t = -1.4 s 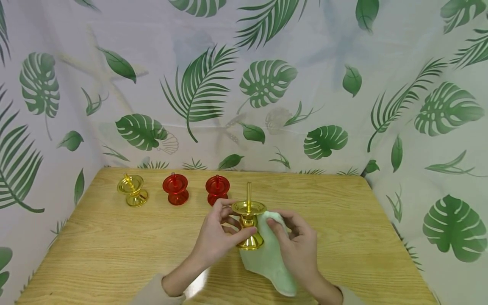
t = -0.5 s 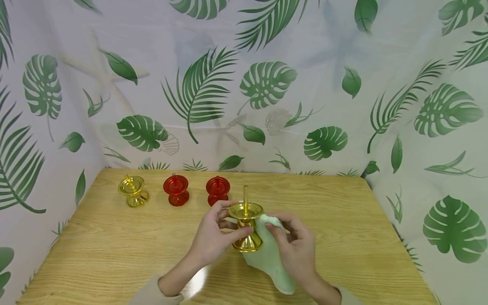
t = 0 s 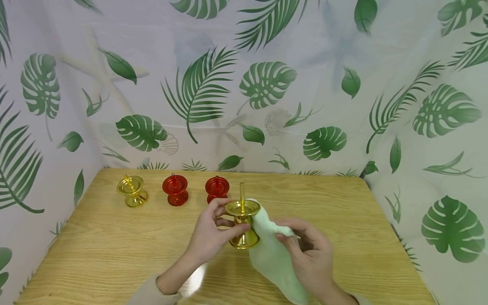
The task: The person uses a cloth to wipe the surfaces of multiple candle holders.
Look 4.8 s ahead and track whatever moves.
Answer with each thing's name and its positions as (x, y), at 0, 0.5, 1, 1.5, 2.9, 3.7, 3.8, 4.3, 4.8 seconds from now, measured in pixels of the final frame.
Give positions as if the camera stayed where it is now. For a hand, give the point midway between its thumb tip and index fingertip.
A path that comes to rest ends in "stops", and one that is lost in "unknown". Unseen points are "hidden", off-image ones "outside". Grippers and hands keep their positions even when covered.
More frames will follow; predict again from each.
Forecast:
gold candle holder: (243, 221) (246, 224) (246, 223) (246, 222) (248, 226) (219, 226) (218, 227) (214, 229) (213, 229)
light green cloth: (273, 254) (270, 259) (268, 256) (270, 256) (272, 257) (288, 242) (289, 242) stops
left hand: (250, 208) (252, 212) (251, 208) (251, 209) (252, 211) (227, 215) (225, 215) (221, 219) (208, 212)
right hand: (283, 221) (271, 219) (272, 214) (272, 217) (275, 218) (297, 208) (299, 208) (302, 207) (304, 208)

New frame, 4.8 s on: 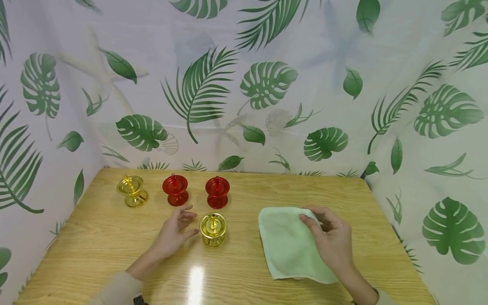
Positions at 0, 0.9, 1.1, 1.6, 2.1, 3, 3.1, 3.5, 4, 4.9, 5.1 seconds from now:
red candle holder: (217, 192) (217, 192) (218, 192) (217, 193) (215, 189) (218, 188) (222, 195) (236, 213) (246, 226) stops
light green cloth: (293, 243) (291, 243) (291, 243) (291, 243) (293, 239) (292, 233) (291, 233) (288, 234) (286, 243) (273, 250) (275, 248)
left hand: (208, 212) (222, 188) (225, 187) (228, 186) (225, 183) (230, 181) (234, 186) (247, 204) (257, 217) stops
right hand: (304, 209) (302, 208) (301, 208) (303, 208) (304, 204) (303, 199) (302, 198) (295, 198) (284, 205) (271, 216) (267, 223)

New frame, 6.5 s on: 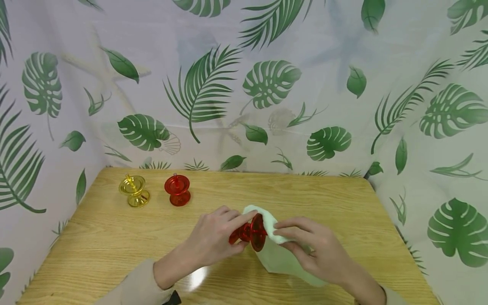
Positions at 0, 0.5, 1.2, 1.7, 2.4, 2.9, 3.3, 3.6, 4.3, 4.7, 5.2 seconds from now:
light green cloth: (278, 243) (276, 242) (269, 222) (279, 247) (278, 251) (287, 259) (287, 246) (272, 242) (271, 273) (273, 274) (282, 264)
right hand: (281, 233) (269, 230) (269, 234) (281, 237) (272, 233) (285, 221) (286, 219) (273, 230) (267, 231) (272, 235) (292, 226)

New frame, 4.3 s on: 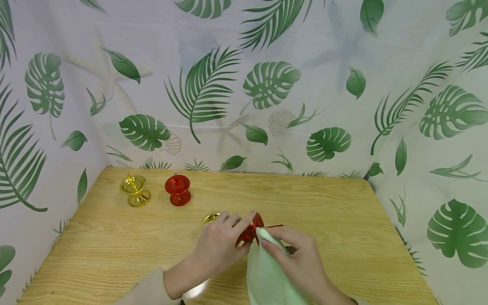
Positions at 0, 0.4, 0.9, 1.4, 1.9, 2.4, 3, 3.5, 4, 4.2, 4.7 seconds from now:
light green cloth: (270, 273) (272, 273) (281, 263) (274, 267) (268, 235) (276, 265) (276, 270) (278, 267) (271, 250) (271, 248) (277, 269)
right hand: (266, 230) (271, 234) (291, 226) (276, 233) (279, 239) (273, 239) (283, 230) (284, 229) (275, 238) (276, 238) (279, 236)

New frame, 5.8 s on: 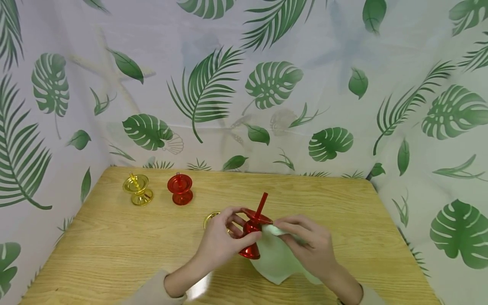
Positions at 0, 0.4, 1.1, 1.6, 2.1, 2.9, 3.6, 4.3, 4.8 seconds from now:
red candle holder: (252, 232) (254, 230) (249, 225) (250, 226) (253, 226) (250, 222) (246, 215) (244, 216) (251, 235)
light green cloth: (278, 258) (277, 257) (273, 257) (272, 257) (272, 256) (272, 257) (271, 252) (286, 244) (289, 239)
left hand: (262, 216) (260, 214) (258, 212) (259, 211) (260, 211) (259, 209) (255, 203) (255, 211) (260, 228)
right hand: (281, 223) (281, 220) (267, 214) (271, 215) (279, 217) (269, 212) (272, 212) (296, 207) (288, 202)

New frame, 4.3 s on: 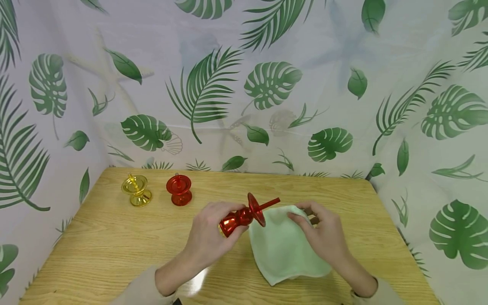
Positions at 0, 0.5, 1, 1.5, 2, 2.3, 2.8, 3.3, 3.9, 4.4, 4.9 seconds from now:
red candle holder: (243, 217) (250, 236) (254, 241) (255, 241) (254, 239) (255, 239) (254, 240) (259, 246) (255, 241) (254, 240) (259, 247)
light green cloth: (285, 245) (288, 240) (286, 242) (282, 237) (271, 222) (272, 223) (267, 228) (287, 253) (267, 220) (273, 223) (284, 253)
left hand: (253, 212) (259, 229) (263, 235) (264, 235) (265, 233) (265, 233) (265, 233) (266, 237) (267, 234) (264, 233) (266, 238)
right hand: (295, 208) (287, 202) (279, 212) (276, 223) (275, 242) (275, 244) (270, 234) (268, 226) (269, 233) (270, 244) (271, 230)

